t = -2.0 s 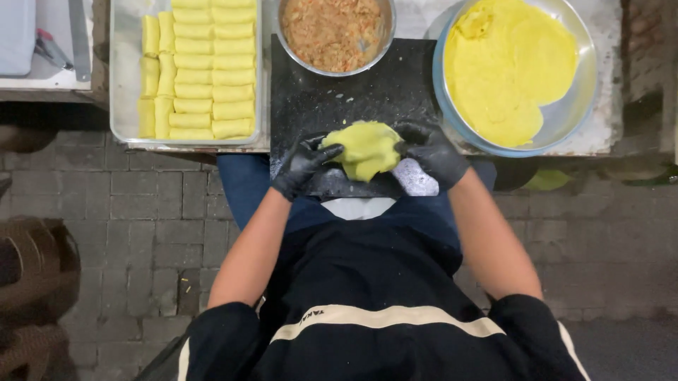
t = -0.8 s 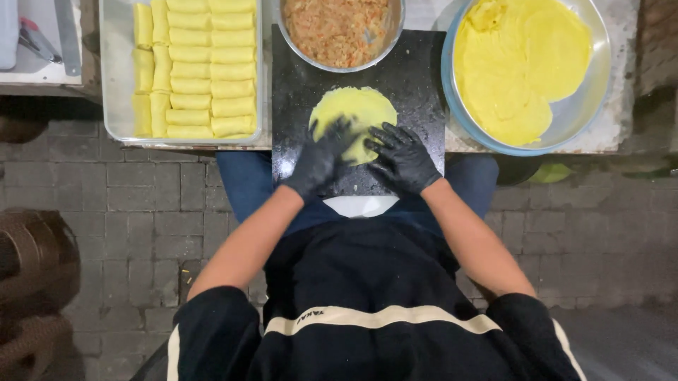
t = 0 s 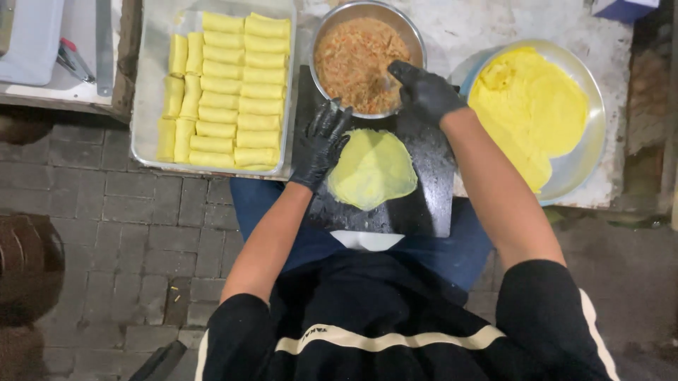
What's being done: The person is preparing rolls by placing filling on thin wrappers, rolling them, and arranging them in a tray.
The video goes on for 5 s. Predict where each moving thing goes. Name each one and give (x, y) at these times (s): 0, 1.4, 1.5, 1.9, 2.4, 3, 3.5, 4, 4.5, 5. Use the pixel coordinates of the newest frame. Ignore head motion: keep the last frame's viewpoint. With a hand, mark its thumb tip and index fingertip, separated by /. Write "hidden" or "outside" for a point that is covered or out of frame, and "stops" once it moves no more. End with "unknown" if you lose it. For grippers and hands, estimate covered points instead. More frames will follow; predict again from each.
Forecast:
portion of orange-brown filling: hidden hidden hidden (360, 104) (372, 103) (373, 181) (370, 184) (366, 187) (368, 188) (372, 188)
left hand: (347, 134)/(350, 112) (356, 116)/(334, 84) (358, 116)/(337, 88) (363, 125)/(342, 101) (364, 132)/(343, 110) (360, 169)/(361, 160) (358, 194)/(357, 187) (364, 195)/(365, 172) (361, 197)/(359, 172) (379, 194)/(376, 174)
right hand: (405, 90)/(390, 66) (369, 109)/(362, 103) (367, 110)/(362, 107) (368, 115)/(362, 107) (378, 119)/(370, 105) (380, 172)/(375, 164) (359, 203)/(354, 184) (368, 195)/(373, 182) (379, 195)/(383, 187) (381, 195)/(386, 187)

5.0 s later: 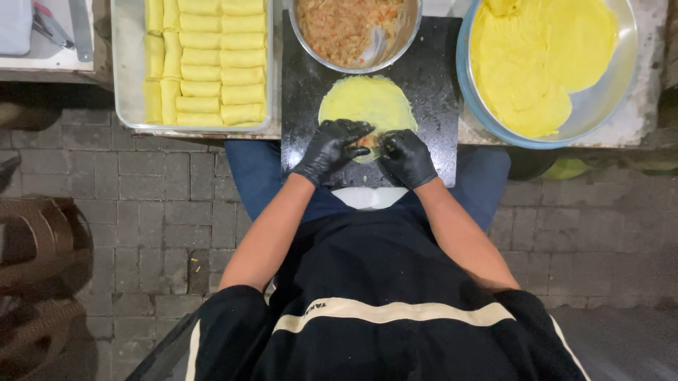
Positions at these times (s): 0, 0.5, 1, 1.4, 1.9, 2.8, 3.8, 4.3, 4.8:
small pinch of orange-brown filling: hidden (407, 123) (395, 36) hidden hidden hidden hidden hidden hidden
left hand: (374, 148)/(370, 127) (356, 154)/(356, 135) (336, 151)/(339, 136) (350, 163)/(337, 160) (350, 157)/(341, 156) (354, 129)/(342, 125) (347, 143)/(347, 132) (358, 150)/(354, 137) (398, 144)/(393, 142)
right hand: (378, 150)/(382, 141) (412, 123)/(413, 114) (388, 27)/(387, 27) (404, 109)/(407, 97) (379, 149)/(375, 134) (369, 131)/(372, 126) (388, 145)/(386, 136) (418, 147)/(417, 133) (406, 138)/(412, 126)

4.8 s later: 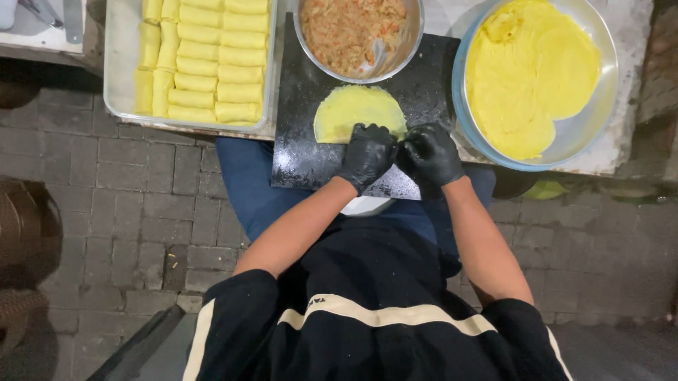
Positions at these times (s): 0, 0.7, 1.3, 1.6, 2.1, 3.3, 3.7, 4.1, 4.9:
left hand: (393, 149)/(389, 147) (362, 148)/(355, 149) (357, 132)/(347, 123) (372, 108)/(367, 100) (367, 104)/(360, 98) (330, 141)/(313, 123) (345, 142)/(330, 115) (345, 134)/(348, 120) (361, 131)/(355, 122)
right hand: (401, 145)/(408, 133) (374, 140)/(368, 127) (364, 156)/(366, 137) (362, 152)/(363, 135) (362, 151)/(363, 134) (349, 152)/(353, 129) (381, 146)/(384, 134) (384, 135)/(386, 128) (360, 133)/(364, 123)

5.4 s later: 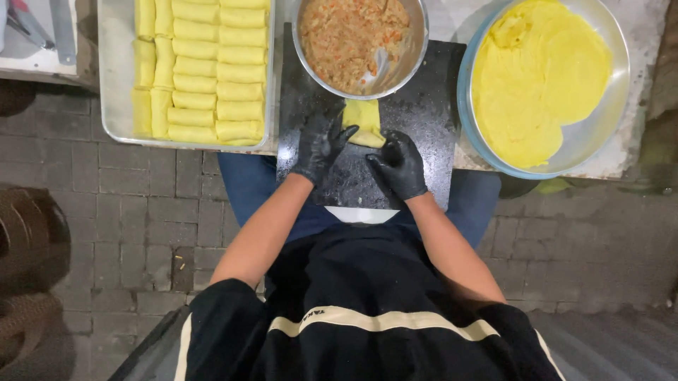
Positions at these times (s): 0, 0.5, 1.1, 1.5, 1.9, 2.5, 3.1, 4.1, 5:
thin yellow wrapper: (364, 126) (361, 125) (360, 126) (359, 122) (357, 119) (359, 120) (352, 139) (351, 139) (339, 161)
left hand: (347, 122)/(347, 103) (359, 138)/(354, 114) (360, 125)/(354, 110) (357, 128)/(355, 116) (356, 113)/(352, 110) (351, 126)/(357, 105) (344, 144)/(337, 130) (358, 143)/(350, 126) (345, 173)/(336, 153)
right hand: (368, 157)/(386, 137) (363, 140)/(366, 129) (364, 144)/(369, 130) (365, 121)/(369, 116) (360, 131)/(363, 123) (353, 124)/(360, 107) (363, 133)/(364, 127) (348, 151)/(353, 120) (346, 179)/(340, 150)

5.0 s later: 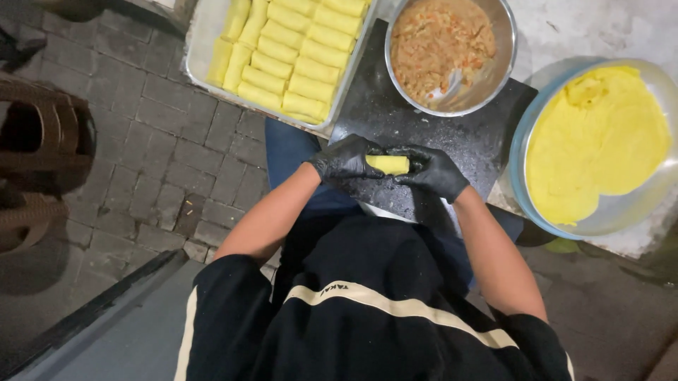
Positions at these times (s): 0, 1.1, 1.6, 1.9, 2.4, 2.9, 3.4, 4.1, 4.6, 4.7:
thin yellow wrapper: (388, 164) (265, 75) (273, 87) (270, 94) (270, 95) (257, 91) stops
left hand: (393, 177)/(387, 155) (273, 92)/(266, 61) (271, 96)/(277, 77) (269, 104)/(269, 89) (269, 101)/(269, 83) (317, 104)/(318, 75) (358, 160)/(365, 128) (424, 199)/(435, 165) (399, 196)/(409, 158) (395, 189)/(401, 166)
right hand: (390, 183)/(393, 154) (399, 130)/(395, 123) (399, 127)/(393, 124) (398, 130)/(394, 125) (399, 131)/(394, 127) (402, 131)/(408, 121) (481, 172)/(489, 161) (640, 185)/(650, 173) (639, 130)/(638, 116) (632, 127)/(630, 112)

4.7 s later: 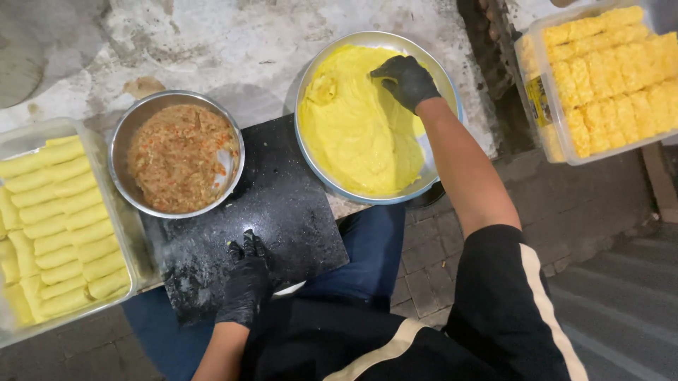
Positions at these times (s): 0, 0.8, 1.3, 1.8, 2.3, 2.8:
left hand: (261, 269)/(253, 247) (265, 265)/(245, 236) (267, 270)/(258, 255) (282, 271)/(248, 244) (282, 268)/(248, 242) (292, 264)/(252, 226)
right hand: (385, 82)/(373, 75) (376, 86)/(376, 84) (376, 84)/(376, 82) (369, 99)/(375, 92) (376, 90)/(382, 88) (395, 95)/(392, 94)

